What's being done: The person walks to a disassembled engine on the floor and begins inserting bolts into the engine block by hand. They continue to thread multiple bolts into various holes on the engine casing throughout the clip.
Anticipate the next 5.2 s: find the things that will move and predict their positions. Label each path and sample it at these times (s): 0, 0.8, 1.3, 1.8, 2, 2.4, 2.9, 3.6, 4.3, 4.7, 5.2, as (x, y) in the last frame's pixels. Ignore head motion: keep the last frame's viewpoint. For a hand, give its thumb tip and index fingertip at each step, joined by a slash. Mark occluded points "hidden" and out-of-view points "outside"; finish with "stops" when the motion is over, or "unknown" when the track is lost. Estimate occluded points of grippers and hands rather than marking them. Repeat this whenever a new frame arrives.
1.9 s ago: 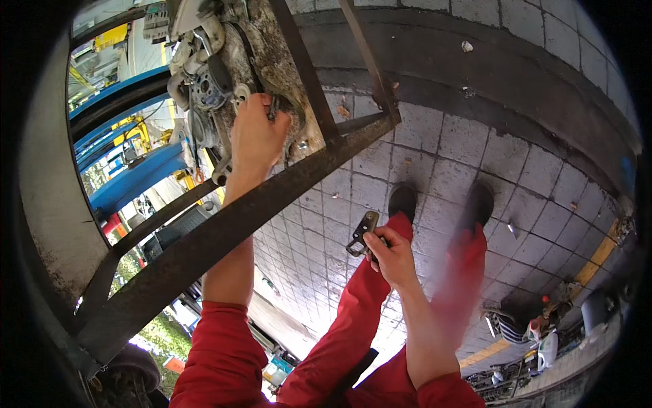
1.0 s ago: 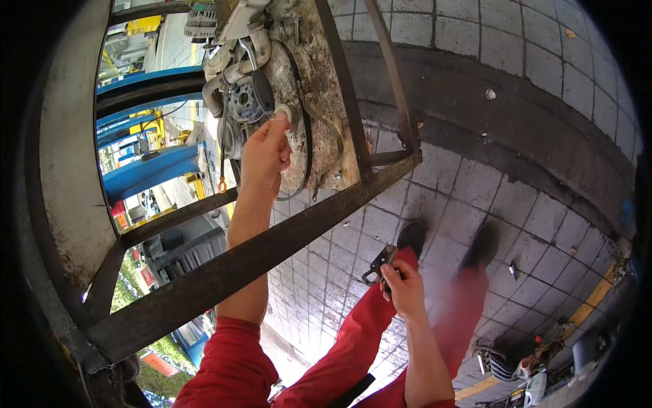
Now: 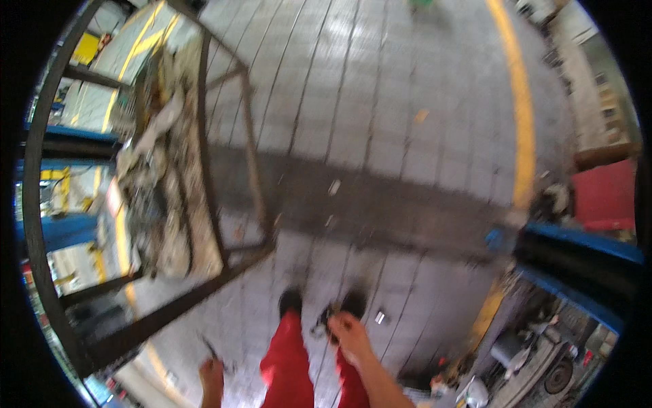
flat metal bracket: (324, 320) (433, 124) outside outside outside outside outside outside outside outside outside
thin curved metal brace: (211, 350) (303, 313) (326, 239) (298, 48) (292, 13) outside outside outside outside outside outside
handful of bolts: (318, 302) (448, 140) outside outside outside outside outside outside outside outside outside
left hand: (218, 358)/(222, 366) (311, 317)/(313, 329) (340, 228)/(345, 243) (308, 32)/(311, 35) (299, 2)/(302, 3) outside outside outside outside outside outside
right hand: (331, 319)/(329, 322) (438, 120)/(435, 129) outside outside outside outside outside outside outside outside outside

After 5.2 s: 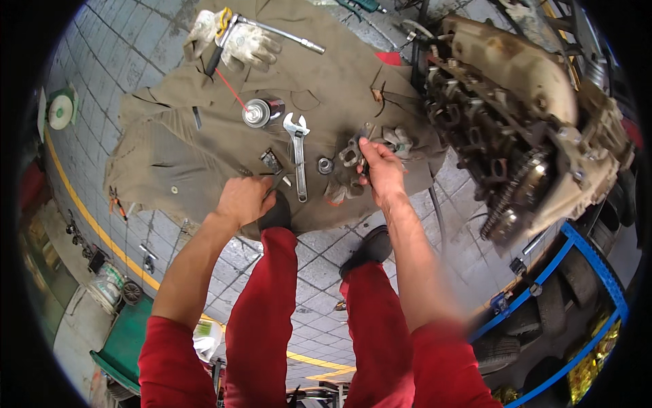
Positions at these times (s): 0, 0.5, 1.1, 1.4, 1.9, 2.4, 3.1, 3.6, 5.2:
flat metal bracket: (356, 148) (351, 125) stops
thin curved metal brace: (275, 183) (312, 134) (329, 110) (323, 103) (331, 95) (333, 109) stops
handful of bolts: (365, 169) (375, 180) (386, 191) (390, 183) (390, 174) (390, 167) (386, 166) (390, 184) (398, 226)
left hand: (272, 194)/(262, 191) (311, 153)/(299, 154) (329, 134)/(319, 130) (323, 124)/(322, 118) (324, 119)/(327, 107) (363, 139)/(381, 143) (383, 145)/(399, 149) (390, 158)/(410, 162) (415, 208)/(421, 208)
right hand: (362, 139)/(358, 148) (368, 126)/(369, 135) (395, 167)/(384, 173) (396, 159)/(388, 165) (400, 153)/(391, 160) (410, 148)/(397, 148) (441, 198)/(430, 167) (431, 187)/(433, 169) (432, 232)/(434, 219)

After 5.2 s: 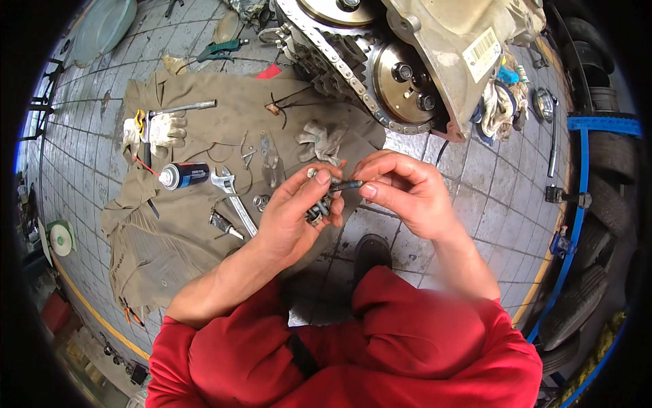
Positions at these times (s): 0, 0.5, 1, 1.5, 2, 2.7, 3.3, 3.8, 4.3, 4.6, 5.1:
handful of bolts: (318, 208) (316, 213) (312, 208) (327, 221) (359, 232) (408, 202) (418, 197) (431, 209) (459, 223) stops
long hex-head bolt: (345, 186) (335, 191) (333, 181) (360, 202) (389, 209) (428, 181) (431, 166) (444, 173) (540, 83) (514, 58) (510, 53)
left hand: (321, 174)/(338, 173) (316, 178)/(330, 174) (315, 179)/(328, 178) (343, 189)/(353, 198) (367, 201)/(368, 210) (402, 176)/(403, 177) (417, 173)/(423, 173) (433, 179)/(441, 177) (462, 189)/(480, 193) (461, 188)/(481, 193) (463, 183)/(481, 187)
right hand: (366, 191)/(358, 174) (345, 198)/(339, 180) (341, 193)/(337, 170) (370, 215)/(369, 196) (417, 213)/(416, 208) (452, 165)/(443, 159) (445, 184)/(435, 147) (448, 194)/(452, 153) (541, 98)/(542, 76) (528, 74)/(530, 56) (524, 67)/(527, 55)

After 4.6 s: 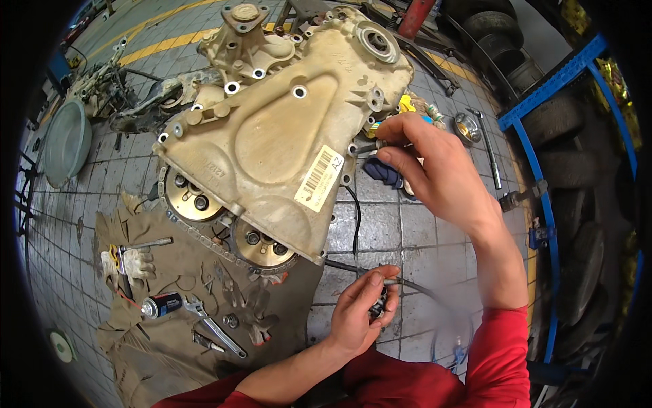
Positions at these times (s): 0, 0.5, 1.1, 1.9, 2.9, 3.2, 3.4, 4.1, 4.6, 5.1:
long hex-head bolt: (368, 148) (363, 145) (357, 147) (403, 210) (381, 274) (371, 269) (372, 267) (364, 142) (360, 141) (356, 141)
left hand: (371, 276)/(395, 269) (369, 272)/(393, 265) (368, 273)/(394, 265) (365, 266)/(393, 251) (351, 262)/(395, 270) (355, 262)/(388, 271) (346, 263)/(380, 271) (355, 272)/(379, 284) (359, 270)/(382, 281) (369, 273)/(391, 281)
right hand: (387, 154)/(384, 134) (382, 149)/(381, 134) (368, 154)/(368, 140) (413, 200)/(404, 186) (380, 284)/(383, 269) (375, 278)/(376, 263) (371, 278)/(372, 263) (370, 143)/(367, 123) (362, 149)/(383, 145) (368, 148)/(380, 137)

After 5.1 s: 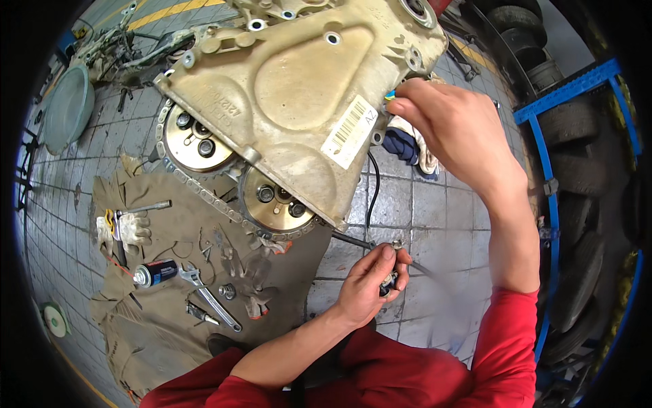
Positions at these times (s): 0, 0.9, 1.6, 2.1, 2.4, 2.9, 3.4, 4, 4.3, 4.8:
handful of bolts: (388, 283) (388, 285) (386, 285) (382, 284) (376, 281) (369, 279) (365, 279) (371, 280) stops
dark hex-head bolt: (396, 249) (398, 245) (398, 248) (390, 245) (383, 246) (375, 245) (371, 244) (430, 142) (390, 133) (378, 135)
left hand: (385, 248)/(407, 259) (386, 247)/(410, 259) (384, 251)/(406, 261) (380, 250)/(406, 251) (371, 247)/(400, 246) (364, 243)/(396, 246) (362, 244)/(392, 248) (360, 241)/(393, 253) stops
right hand: (400, 110)/(414, 100) (401, 97)/(420, 106) (398, 96)/(418, 110) (396, 101)/(416, 107) (393, 96)/(411, 108) (393, 101)/(406, 96) (391, 128)/(408, 130) (427, 169)/(428, 149) (408, 139)/(409, 120) (384, 148)/(396, 131)

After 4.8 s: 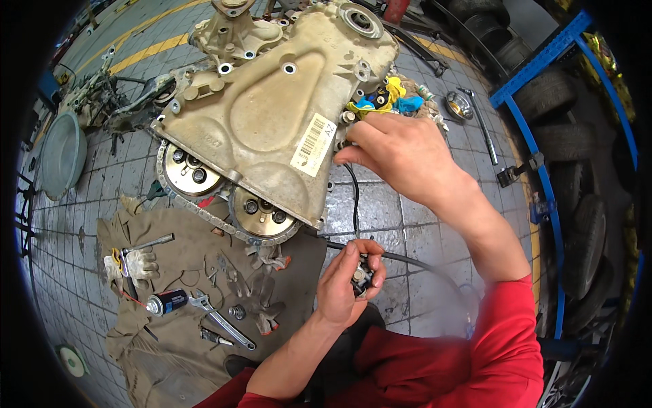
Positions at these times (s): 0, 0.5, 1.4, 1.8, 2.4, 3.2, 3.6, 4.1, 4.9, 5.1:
handful of bolts: (361, 276) (367, 277) (364, 273) (357, 268) (356, 271) (356, 270) (355, 271) (357, 269) stops
silver hex-head bolt: hidden hidden hidden (358, 264) (357, 269) (359, 268) (357, 268) (359, 266) (370, 239) (368, 222)
left hand: (346, 242)/(377, 250) (353, 244)/(384, 250) (345, 240)/(382, 245) (340, 238)/(374, 222) (331, 236)/(371, 215) (330, 235)/(370, 213) (327, 235)/(369, 213) (325, 235)/(366, 217) (321, 228)/(365, 212) (321, 230)/(369, 209)
right hand: (351, 154)/(358, 138) (349, 153)/(364, 138) (347, 139)/(370, 135) (350, 138)/(370, 133) (345, 137)/(364, 131) (346, 136)/(361, 130) (345, 142)/(365, 135) (360, 224)/(364, 204) (373, 235)/(360, 219) (379, 211)/(364, 191)

